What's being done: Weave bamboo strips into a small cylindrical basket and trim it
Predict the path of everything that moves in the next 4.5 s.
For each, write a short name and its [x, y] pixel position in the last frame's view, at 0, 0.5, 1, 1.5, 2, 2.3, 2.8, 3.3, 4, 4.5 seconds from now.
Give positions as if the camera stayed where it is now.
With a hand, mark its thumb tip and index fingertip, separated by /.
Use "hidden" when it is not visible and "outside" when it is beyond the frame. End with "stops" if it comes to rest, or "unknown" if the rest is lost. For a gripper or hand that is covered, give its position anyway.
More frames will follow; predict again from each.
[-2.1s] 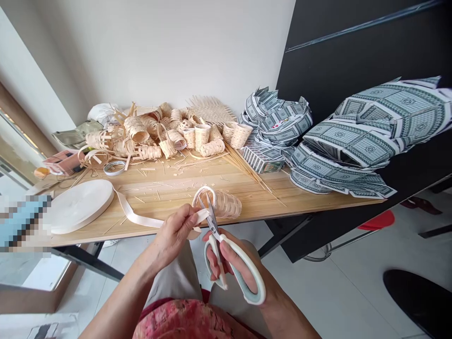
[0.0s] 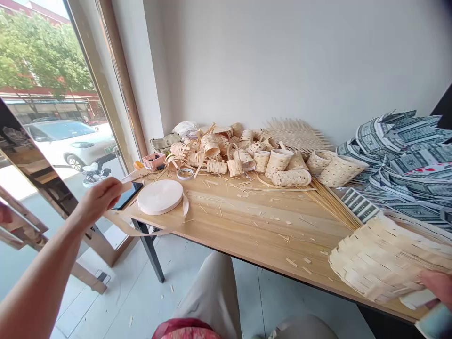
white-handled scissors: hidden hidden outside [393, 329] [401, 321] [362, 302] [359, 289] [339, 292] [317, 309] [313, 306]
small cylindrical woven bamboo basket: hidden hidden [379, 291] [340, 294] [319, 264] [326, 264] [291, 228] [280, 235] [272, 249] [271, 249]
white ribbon strip: [131, 226] [148, 228] [162, 229] stops

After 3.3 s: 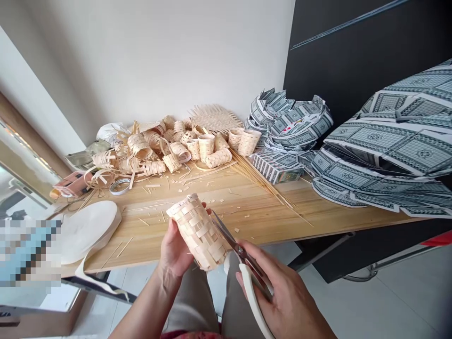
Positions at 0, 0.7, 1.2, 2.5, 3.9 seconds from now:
white-handled scissors: [246, 264] [232, 294] [232, 290] [278, 249] [295, 199]
small cylindrical woven bamboo basket: [199, 233] [185, 258] [186, 257] [163, 212] [201, 151]
left hand: [171, 215]/[195, 204] [158, 263]/[180, 221] [161, 261]/[181, 224] [147, 198]/[159, 187] [204, 154]/[203, 149]
right hand: [242, 266]/[232, 241] [239, 295]/[222, 264] [239, 289]/[223, 264] [266, 251]/[265, 232] [296, 204]/[295, 191]

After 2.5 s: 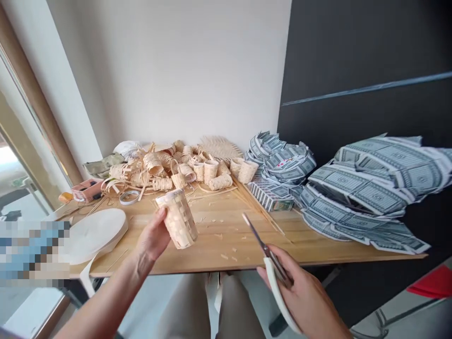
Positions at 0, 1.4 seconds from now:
white-handled scissors: [272, 264] [290, 226]
small cylindrical woven bamboo basket: [177, 218] [209, 173]
left hand: [167, 204]/[175, 197] [211, 175]/[211, 171]
right hand: [261, 264]/[261, 248] [290, 230]/[290, 218]

